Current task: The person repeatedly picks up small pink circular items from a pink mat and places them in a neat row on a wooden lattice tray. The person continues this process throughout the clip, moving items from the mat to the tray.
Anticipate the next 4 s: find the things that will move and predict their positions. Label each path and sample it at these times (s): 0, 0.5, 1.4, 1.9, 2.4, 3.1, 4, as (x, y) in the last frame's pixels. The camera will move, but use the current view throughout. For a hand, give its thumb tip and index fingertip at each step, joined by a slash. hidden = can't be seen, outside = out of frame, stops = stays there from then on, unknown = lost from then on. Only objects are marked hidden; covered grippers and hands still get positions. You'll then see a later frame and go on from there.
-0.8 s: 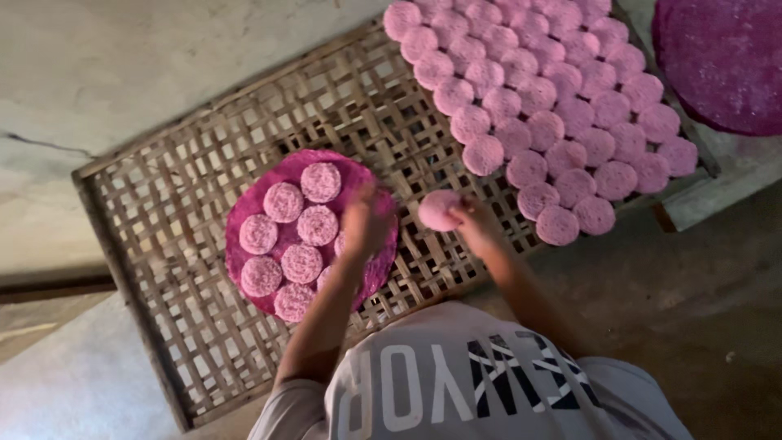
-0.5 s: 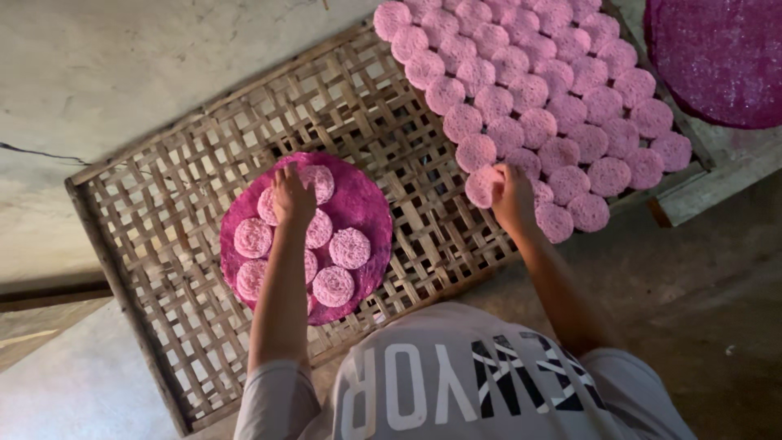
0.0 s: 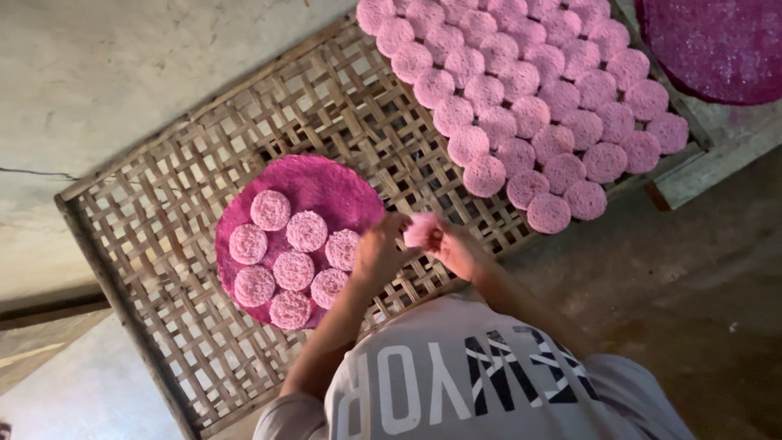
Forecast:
pink round cracker: (422, 231) (496, 204) (477, 210) stops
pink round cracker: (345, 249) (352, 246) (510, 233) (485, 238) stops
pink round cracker: (270, 209) (270, 209) (271, 207) (272, 209) (313, 154) (310, 43) (282, 41)
pink round cracker: (248, 243) (248, 243) (248, 243) (248, 243) (248, 243) (237, 251) (329, 75)
pink round cracker: (293, 270) (293, 270) (293, 270) (293, 270) (293, 270) (293, 270) (264, 283)
left hand: (406, 231)/(399, 222) (350, 238)/(341, 227) (281, 206)/(255, 191) (268, 213)/(249, 216) (278, 213)/(253, 209) (227, 253)/(223, 257) (268, 255)/(253, 249)
right hand: (441, 220)/(425, 222) (503, 203)/(509, 181) (519, 222)/(524, 209) (416, 217)/(417, 202) (328, 143)/(327, 139) (326, 29)/(320, 15) (329, 69)/(318, 48)

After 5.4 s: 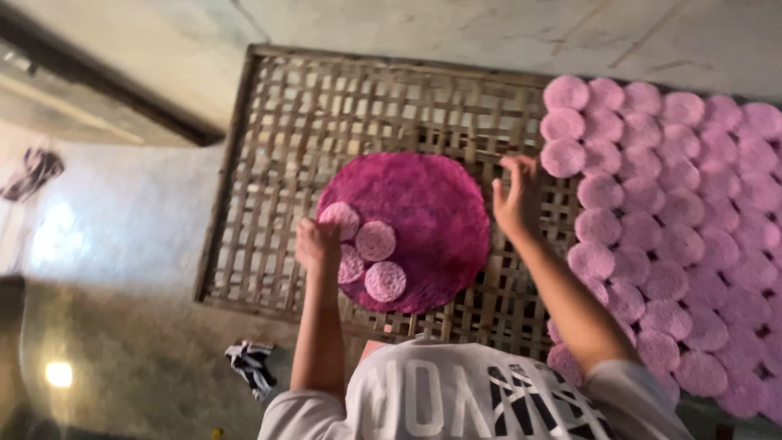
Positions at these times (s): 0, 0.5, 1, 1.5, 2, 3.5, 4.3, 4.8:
pink round cracker: (338, 221) (432, 203) (540, 181) (563, 173) stops
pink round cracker: (375, 241) (375, 241) (370, 234) (412, 258) (502, 240) (566, 198) stops
pink round cracker: (347, 263) (347, 263) (347, 263) (347, 263) (393, 277) (554, 234) (578, 234) (578, 234)
pink round cracker: (385, 281) (385, 281) (385, 281) (385, 281) (385, 281) (385, 281) (548, 263) (594, 274)
round magenta mat: (403, 232) (403, 232) (403, 232) (403, 232) (403, 232) (421, 216) (444, 220) (442, 216)
left hand: (337, 224)/(315, 224) (429, 227)/(412, 211) (383, 242)/(368, 215) (406, 257)/(402, 250) (405, 261)/(388, 233) (373, 264)/(374, 259) (398, 258)/(404, 256) (406, 245)/(407, 237)
right hand: (495, 182)/(504, 162) (446, 197)/(441, 191) (551, 183)/(563, 163) (426, 254)/(417, 258) (516, 239)/(515, 242) (568, 232)/(575, 217) (558, 261)/(558, 261) (601, 276)/(624, 260)

